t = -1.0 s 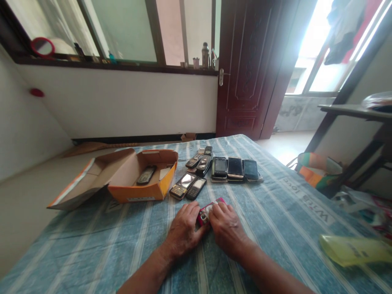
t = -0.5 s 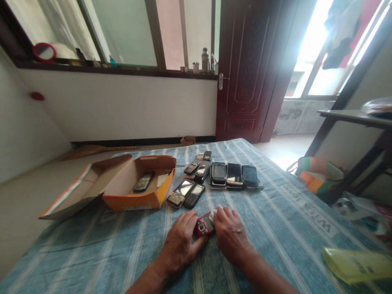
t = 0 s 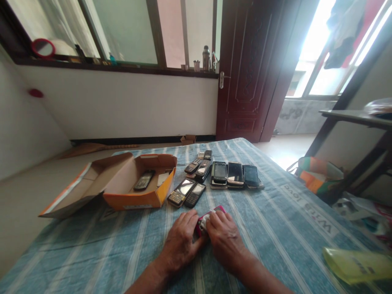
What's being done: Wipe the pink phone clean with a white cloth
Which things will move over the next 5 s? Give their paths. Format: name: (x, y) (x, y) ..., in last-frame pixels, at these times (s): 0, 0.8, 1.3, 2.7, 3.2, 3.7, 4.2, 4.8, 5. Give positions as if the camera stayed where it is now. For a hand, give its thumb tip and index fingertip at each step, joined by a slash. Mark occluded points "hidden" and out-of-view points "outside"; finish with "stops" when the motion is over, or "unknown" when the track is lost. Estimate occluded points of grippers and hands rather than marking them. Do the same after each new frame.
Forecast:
pink phone: (207, 220) (209, 220) (207, 223) (207, 221) (204, 227) (209, 226) (204, 225) (214, 227) (215, 225)
small white cloth: (206, 220) (203, 221) (212, 217) (205, 221) (207, 215) (216, 210) (207, 217) (224, 210) (229, 208)
left hand: (203, 234)/(201, 220) (201, 234)/(202, 221) (203, 235)/(202, 220) (205, 233)/(202, 222) (203, 231)/(203, 219) (207, 234)/(204, 222) (204, 228)/(206, 225) (205, 229)/(206, 230) (205, 229)/(206, 231)
right hand: (210, 229)/(206, 229) (206, 232)/(203, 233) (219, 224)/(214, 226) (210, 226)/(206, 228) (210, 221)/(209, 223) (218, 214)/(218, 222) (208, 226)/(207, 232) (224, 210)/(225, 218) (231, 206)/(230, 215)

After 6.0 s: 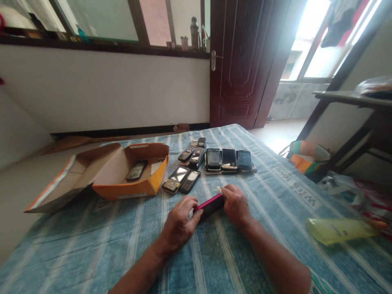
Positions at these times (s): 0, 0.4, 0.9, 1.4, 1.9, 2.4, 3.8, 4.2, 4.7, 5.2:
pink phone: (209, 205) (217, 198) (218, 196) (204, 200) (191, 212) (195, 207) (192, 209) (192, 214) (194, 210) (196, 205)
small white cloth: (220, 190) (219, 190) (219, 189) (217, 190) (195, 194) (201, 193) (196, 194) (194, 198) (198, 194) (204, 198)
left hand: (199, 210)/(199, 211) (218, 198)/(216, 202) (218, 190)/(219, 194) (200, 199)/(203, 195) (191, 204)/(195, 202) (192, 204)/(196, 200) (193, 206)/(196, 203) (193, 206)/(198, 202) (194, 208)/(198, 204) (192, 206)/(195, 202)
right hand: (223, 191)/(219, 196) (223, 192)/(220, 197) (224, 192)/(219, 196) (224, 193)/(212, 186) (196, 207)/(188, 196) (204, 196)/(196, 195) (198, 203)/(192, 196) (197, 207)/(188, 199) (199, 202)/(193, 198) (208, 200)/(198, 203)

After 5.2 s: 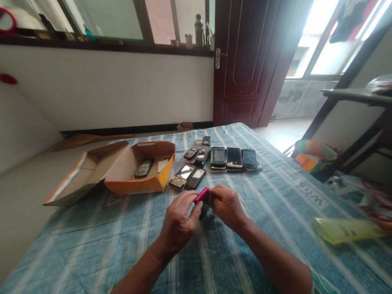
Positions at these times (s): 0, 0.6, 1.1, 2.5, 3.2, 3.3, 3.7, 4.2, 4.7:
small white cloth: (211, 194) (209, 200) (211, 187) (204, 195) (202, 197) (207, 192) (221, 184) (206, 193) (208, 194)
right hand: (214, 196)/(205, 200) (215, 204)/(206, 207) (216, 190)/(208, 187) (205, 201)/(205, 206) (204, 204)/(203, 209) (208, 199)/(207, 204) (224, 186)/(220, 192) (206, 200)/(203, 201) (209, 199)/(207, 202)

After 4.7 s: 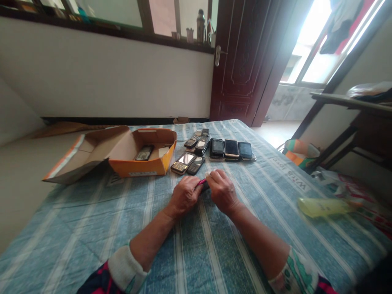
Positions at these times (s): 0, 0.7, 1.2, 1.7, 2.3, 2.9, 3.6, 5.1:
small white cloth: (208, 176) (208, 174) (218, 172) (220, 174) (221, 175) (210, 176) (212, 175) (215, 174)
right hand: (208, 180)/(206, 184) (208, 178)/(206, 182) (223, 173)/(216, 175) (223, 175)/(218, 179) (224, 174)/(221, 178) (212, 178)/(209, 183) (213, 178)/(210, 183) (217, 176)/(214, 183)

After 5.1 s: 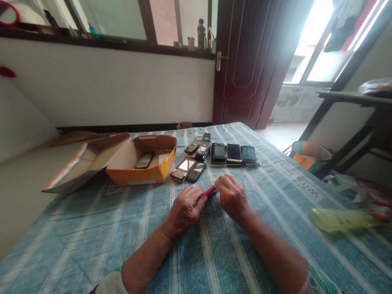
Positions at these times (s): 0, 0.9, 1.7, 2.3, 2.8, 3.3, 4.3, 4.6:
pink phone: (208, 194) (210, 196) (209, 202) (208, 201) stops
small white cloth: (216, 181) (218, 187) (216, 191) (215, 190) (203, 197) (212, 192) (213, 189) (205, 198)
left hand: (206, 196)/(208, 197) (209, 201)/(209, 199) (212, 211)/(210, 200) (207, 210)/(204, 184) (202, 209)/(202, 183) (205, 211)/(203, 183) (199, 212)/(202, 188) (201, 209)/(203, 188)
right hand: (219, 184)/(215, 191) (223, 185)/(216, 191) (221, 190)/(218, 199) (217, 193)/(217, 199) (202, 203)/(204, 208) (212, 191)/(212, 196) (214, 194)/(212, 198) (207, 204)/(203, 206)

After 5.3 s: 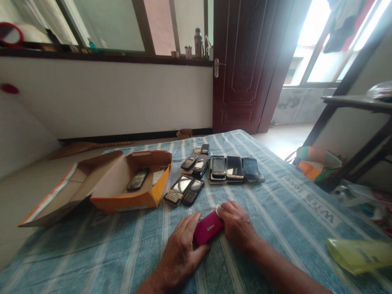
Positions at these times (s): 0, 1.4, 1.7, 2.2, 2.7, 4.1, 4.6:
pink phone: (208, 228) (211, 223) (209, 223) (212, 215) (212, 225) (212, 230) (212, 230)
small white cloth: (219, 211) (224, 203) (225, 202) (224, 202) (224, 204) (223, 209) (223, 210)
left hand: (201, 243)/(204, 215) (207, 236)/(202, 218) (206, 233)/(203, 220) (203, 229)/(204, 222) (208, 240)/(206, 221) (122, 198)/(130, 206) (129, 185)/(131, 187)
right hand: (221, 214)/(219, 220) (231, 207)/(220, 208) (231, 207)/(221, 207) (232, 208)/(221, 206) (231, 208)/(221, 207) (229, 212)/(219, 214) (229, 213)/(220, 214)

